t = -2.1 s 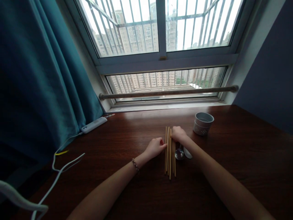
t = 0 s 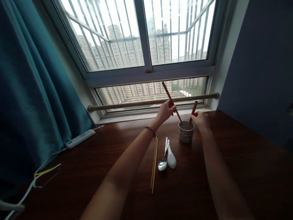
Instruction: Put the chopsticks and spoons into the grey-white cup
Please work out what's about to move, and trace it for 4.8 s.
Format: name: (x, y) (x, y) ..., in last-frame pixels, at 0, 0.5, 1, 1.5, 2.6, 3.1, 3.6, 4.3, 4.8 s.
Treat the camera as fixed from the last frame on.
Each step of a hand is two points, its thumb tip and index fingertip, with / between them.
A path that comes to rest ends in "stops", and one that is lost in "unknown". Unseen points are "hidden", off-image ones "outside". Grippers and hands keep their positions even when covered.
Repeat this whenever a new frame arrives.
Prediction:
pair of wooden chopsticks: (173, 104) (183, 113) stops
pair of wooden chopsticks: (154, 164) (154, 164) (154, 164) (154, 163) (198, 106) (188, 113) (186, 115) stops
metal spoon: (164, 158) (164, 158) (164, 158) (164, 158) (164, 158) (164, 158) (169, 142) (179, 117) (177, 121)
long metal spoon: (166, 148) (166, 148) (166, 148) (166, 148) (166, 148) (166, 148) (166, 148) (165, 159) (165, 166)
left hand: (175, 107)/(175, 108) (186, 120)/(182, 121) (160, 130)/(157, 132) (142, 144)/(141, 148) (161, 148)/(158, 150) (167, 149)/(164, 148) unknown
right hand: (192, 115)/(193, 116) (193, 114)/(195, 115) (169, 127)/(171, 131) (154, 152)/(156, 147) (196, 108)/(199, 109) (188, 117)/(189, 118) (168, 138)/(169, 137) (161, 147)/(162, 143) (157, 151)/(157, 153)

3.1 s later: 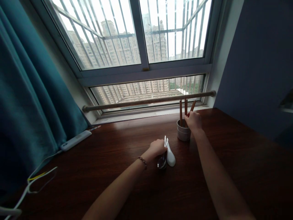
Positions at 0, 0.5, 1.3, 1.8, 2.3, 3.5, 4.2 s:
metal spoon: (163, 156) (168, 140) (177, 115) (176, 119) hidden (178, 117) (178, 117)
long metal spoon: (165, 144) (165, 144) (165, 159) (165, 166) (193, 104) (178, 111) (178, 111)
white soup spoon: (170, 155) (170, 155) (170, 155) (170, 155) (170, 155) (169, 149) (182, 121)
right hand: (186, 115)/(187, 117) (167, 137)/(168, 136) (160, 146)/(161, 141) (156, 150)/(156, 152) (193, 103)/(193, 106) (182, 121)/(183, 121) (187, 117)/(188, 119)

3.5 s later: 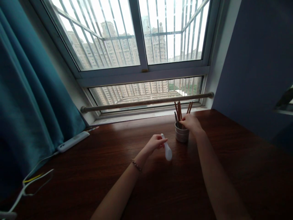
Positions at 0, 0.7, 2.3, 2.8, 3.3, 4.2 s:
white soup spoon: (167, 150) (181, 122) hidden (171, 125) stops
left hand: (168, 138)/(165, 143) (176, 113)/(175, 118) (142, 160)/(148, 161) (153, 208)/(159, 193) (153, 203)/(159, 191) (153, 200)/(160, 189)
right hand: (181, 122)/(181, 123) (186, 118)/(186, 120) (153, 137)/(161, 146) outside/(145, 216) (139, 216)/(141, 206) (138, 211)/(142, 203)

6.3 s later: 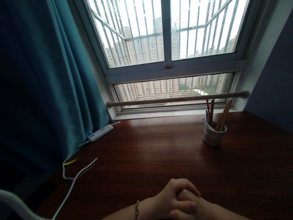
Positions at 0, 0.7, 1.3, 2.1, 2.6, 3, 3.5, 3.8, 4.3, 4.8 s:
right hand: (175, 219)/(175, 208) (176, 218)/(174, 209) (175, 218)/(173, 206) (174, 216)/(173, 208) (175, 217)/(174, 207) (175, 216)/(175, 210) (175, 217)/(174, 214) (175, 219)/(174, 209) stops

